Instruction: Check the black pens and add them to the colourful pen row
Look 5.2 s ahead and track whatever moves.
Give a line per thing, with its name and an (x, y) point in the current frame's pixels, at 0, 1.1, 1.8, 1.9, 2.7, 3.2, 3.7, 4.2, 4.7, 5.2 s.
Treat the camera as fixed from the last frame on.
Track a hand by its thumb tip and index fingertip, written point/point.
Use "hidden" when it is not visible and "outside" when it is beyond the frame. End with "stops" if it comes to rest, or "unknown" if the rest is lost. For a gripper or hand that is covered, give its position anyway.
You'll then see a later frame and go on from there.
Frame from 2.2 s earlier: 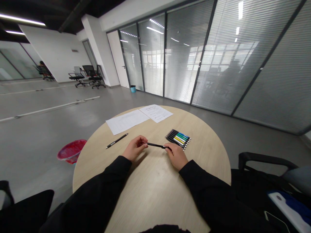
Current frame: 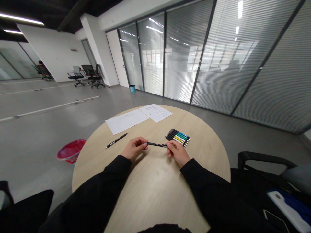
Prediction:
left hand: (148, 145)/(147, 143) (149, 146)/(147, 142) (149, 146)/(148, 140) (147, 143)/(147, 143) (148, 142)/(144, 152) (147, 142)/(145, 151) (147, 142)/(146, 151) (148, 143)/(146, 150) (148, 142)/(144, 150) (149, 144)/(143, 152)

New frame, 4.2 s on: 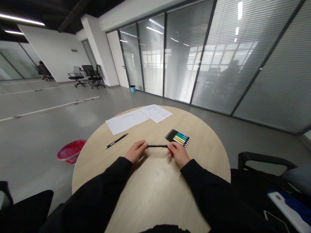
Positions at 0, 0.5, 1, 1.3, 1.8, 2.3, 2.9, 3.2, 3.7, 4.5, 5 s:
black pen: (157, 146) (157, 146) (157, 146) (155, 145) (151, 144) (153, 148) stops
left hand: (149, 144)/(146, 150) (148, 143)/(144, 151) (149, 144)/(143, 152) (147, 141)/(142, 149) (150, 140)/(151, 142) (153, 142)/(155, 144) (153, 143)/(155, 145) (153, 143)/(155, 145) (153, 143)/(155, 146) (150, 142)/(151, 145) (149, 142)/(148, 145)
right hand: (167, 143)/(168, 149) (168, 143)/(168, 149) (167, 144)/(168, 149) (165, 147)/(166, 152) (159, 156)/(153, 155) (156, 165)/(152, 165) (156, 165)/(151, 165) (156, 165)/(152, 165) (156, 165)/(152, 165) (156, 163)/(152, 162) (161, 157)/(159, 154)

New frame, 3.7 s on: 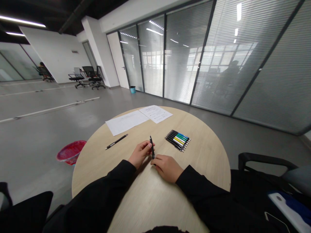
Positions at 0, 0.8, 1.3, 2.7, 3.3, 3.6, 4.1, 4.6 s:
black pen: (153, 149) (151, 148) (152, 149) (171, 146) stops
left hand: (153, 144)/(155, 147) (150, 143)/(150, 146) (149, 143)/(148, 146) (149, 144)/(147, 142) (150, 145)/(148, 144) stops
right hand: (156, 166)/(152, 166) (156, 164)/(152, 163) (161, 158)/(159, 155) (181, 152)/(183, 154) (181, 152)/(183, 153) (181, 152)/(182, 152) (181, 153)/(182, 152) (176, 155)/(177, 156)

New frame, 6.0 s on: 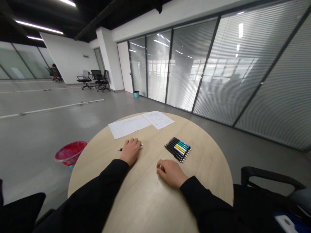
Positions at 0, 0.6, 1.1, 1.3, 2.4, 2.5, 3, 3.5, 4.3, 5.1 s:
black pen: (130, 147) (150, 154) (156, 154) (157, 155) (156, 152) stops
left hand: (139, 146)/(139, 147) (149, 152)/(150, 153) (151, 154)/(148, 154) (151, 156)/(147, 156) (146, 153)/(144, 154) stops
right hand: (159, 170)/(158, 169) (160, 161)/(158, 152) (160, 155)/(158, 154) (160, 156)/(160, 157) (169, 152)/(166, 150) (170, 152)/(166, 150) (170, 151)/(169, 150) (170, 150)/(169, 149) (171, 150)/(170, 150) (171, 149)/(170, 152)

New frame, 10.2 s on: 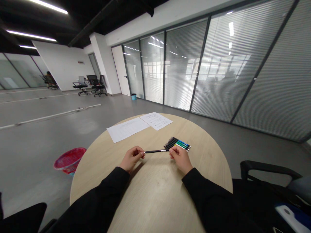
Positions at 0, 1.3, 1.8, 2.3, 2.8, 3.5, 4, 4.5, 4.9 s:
left hand: (146, 153)/(143, 154) (146, 153)/(143, 154) (146, 153)/(143, 155) (146, 153)/(143, 154) (147, 154)/(145, 155) (148, 156)/(147, 161) (148, 156)/(145, 163) (147, 154)/(143, 165) (149, 157)/(146, 158)
right hand: (170, 150)/(170, 153) (170, 149)/(171, 154) (170, 149)/(171, 155) (170, 149)/(171, 155) (167, 152)/(166, 152) stops

